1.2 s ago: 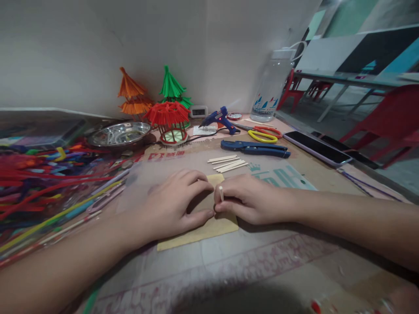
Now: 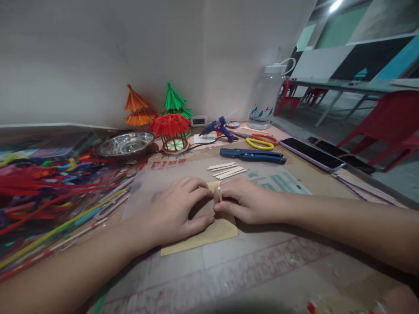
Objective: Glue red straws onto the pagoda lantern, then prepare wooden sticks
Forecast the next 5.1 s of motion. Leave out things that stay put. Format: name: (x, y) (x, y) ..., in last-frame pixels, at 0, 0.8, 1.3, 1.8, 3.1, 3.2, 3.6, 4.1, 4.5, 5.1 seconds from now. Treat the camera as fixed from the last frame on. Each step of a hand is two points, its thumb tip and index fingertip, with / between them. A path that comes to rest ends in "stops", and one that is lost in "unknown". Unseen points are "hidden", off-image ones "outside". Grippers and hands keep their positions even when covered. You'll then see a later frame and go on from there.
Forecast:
short wooden stick: (219, 195) (218, 200) (219, 203) (221, 181) (220, 185) (220, 184) (220, 185) (220, 184) (219, 184) (219, 179)
left hand: (212, 217)/(210, 205) (212, 218)/(209, 205) (213, 218)/(211, 204) (207, 199)/(209, 201) (210, 204)/(210, 206) (210, 203)/(210, 206) (208, 202)/(212, 204) (208, 202)/(213, 203) (208, 200)/(212, 203) (208, 198)/(212, 198)
right hand: (212, 209)/(217, 216) (213, 211)/(218, 218) (211, 214)/(218, 222) (213, 187)/(217, 188) (211, 192)/(212, 194) (211, 193)/(213, 194) (211, 191)/(213, 194) (212, 190)/(213, 192) (209, 189)/(214, 194) (213, 180)/(212, 188)

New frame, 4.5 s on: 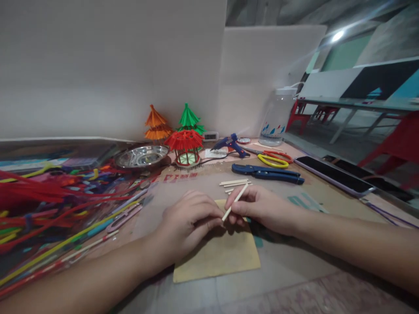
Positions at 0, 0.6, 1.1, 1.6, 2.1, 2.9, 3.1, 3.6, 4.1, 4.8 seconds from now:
short wooden stick: (235, 202) (235, 196) (232, 199) (243, 182) (254, 195) hidden hidden hidden hidden (264, 201)
short wooden stick: hidden hidden hidden hidden hidden (257, 196) (247, 196) (243, 204) (236, 200) (233, 215)
left hand: (222, 219)/(227, 223) (222, 217)/(227, 217) (223, 218)/(226, 220) (223, 217)/(222, 222) (219, 219)/(222, 223) (218, 219)/(221, 224) (219, 220)/(223, 225) (219, 221)/(223, 224) (220, 228)/(226, 223) (230, 248)/(226, 225)
right hand: (225, 208)/(228, 213) (229, 198)/(227, 206) (225, 202)/(229, 204) (234, 189)/(238, 185) (252, 198)/(247, 198) (252, 191)/(252, 192) (250, 200)/(248, 195) (241, 202)/(238, 207) (234, 205)/(230, 211) (225, 227)/(229, 232)

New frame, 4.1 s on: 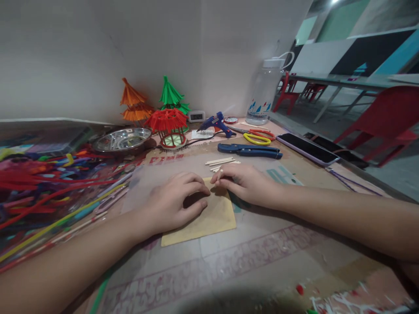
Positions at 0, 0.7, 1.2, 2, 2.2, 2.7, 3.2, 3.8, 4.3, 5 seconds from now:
short wooden stick: (219, 176) (216, 189) (216, 194) (213, 193) (212, 189) (213, 197) (217, 176) stops
left hand: (205, 201)/(210, 197) (213, 216)/(211, 199) (212, 216)/(210, 198) (212, 215)/(209, 198) (213, 215)/(208, 199) (212, 214)/(209, 198) (212, 207)/(209, 195) (206, 196)/(206, 195) (211, 202)/(207, 198) (207, 199)/(208, 197)
right hand: (217, 180)/(214, 187) (209, 200)/(213, 203) (212, 201)/(217, 206) (210, 204)/(212, 210) (209, 202)/(213, 209) (211, 205)/(213, 212) (208, 185)/(212, 183) (209, 187)/(213, 181) (209, 186)/(215, 185) (208, 186)/(215, 184)

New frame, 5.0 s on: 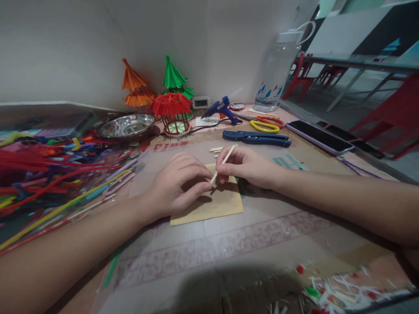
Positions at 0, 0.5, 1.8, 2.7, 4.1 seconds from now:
short wooden stick: (223, 164) (222, 164) (226, 165) (244, 168) (239, 155)
left hand: (212, 184)/(212, 183) (208, 180)/(210, 181) (193, 187)/(196, 188) (207, 187)/(211, 180) (207, 187)/(211, 181)
right hand: (213, 170)/(220, 170) (211, 174)/(221, 170) (214, 173)/(220, 169) (236, 151)/(233, 155) (246, 153)/(247, 158)

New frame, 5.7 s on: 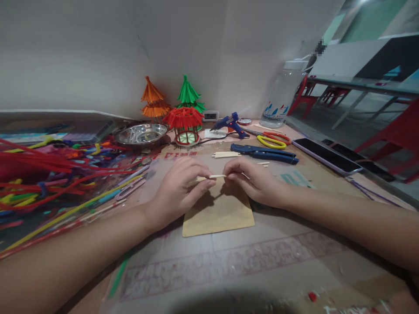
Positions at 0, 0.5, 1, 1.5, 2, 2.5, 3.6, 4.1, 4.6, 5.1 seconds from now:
short wooden stick: (215, 176) (230, 167) (231, 182) (224, 198) (228, 187) (227, 187) (224, 188) (223, 183) (224, 181) (223, 187)
left hand: (212, 181)/(211, 183) (210, 179)/(210, 186) (215, 201)/(221, 194) (214, 208)/(218, 196) (217, 209)/(220, 194) (220, 214)/(218, 196) stops
right hand: (230, 175)/(226, 178) (228, 169)/(227, 168) (224, 187)/(226, 193) (219, 201)/(219, 208) (217, 191)/(222, 201) (215, 190)/(220, 199) (214, 189)/(218, 200) (213, 188)/(218, 199) (214, 186)/(219, 198) (213, 191)/(218, 200)

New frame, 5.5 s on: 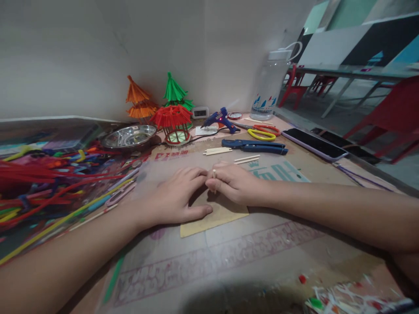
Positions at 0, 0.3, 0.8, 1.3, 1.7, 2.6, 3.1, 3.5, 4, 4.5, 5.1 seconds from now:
short wooden stick: (214, 180) (214, 182) (214, 183) (215, 171) (213, 166) (203, 172) (210, 169) (237, 157) hidden hidden hidden
left hand: (212, 211)/(210, 193) (213, 211)/(211, 193) (213, 211)/(211, 193) (211, 201)/(211, 189) (201, 179)/(202, 182) (191, 171)/(195, 172) (194, 181)/(196, 186) (199, 187)/(202, 189) (204, 190)/(205, 191) stops
right hand: (203, 187)/(210, 196) (203, 188)/(211, 196) (204, 187)/(210, 196) (206, 171)/(211, 171) (211, 166)/(216, 167) (204, 178)/(210, 176) (209, 168)/(213, 172) (238, 153)/(239, 154) (223, 152)/(224, 155) stops

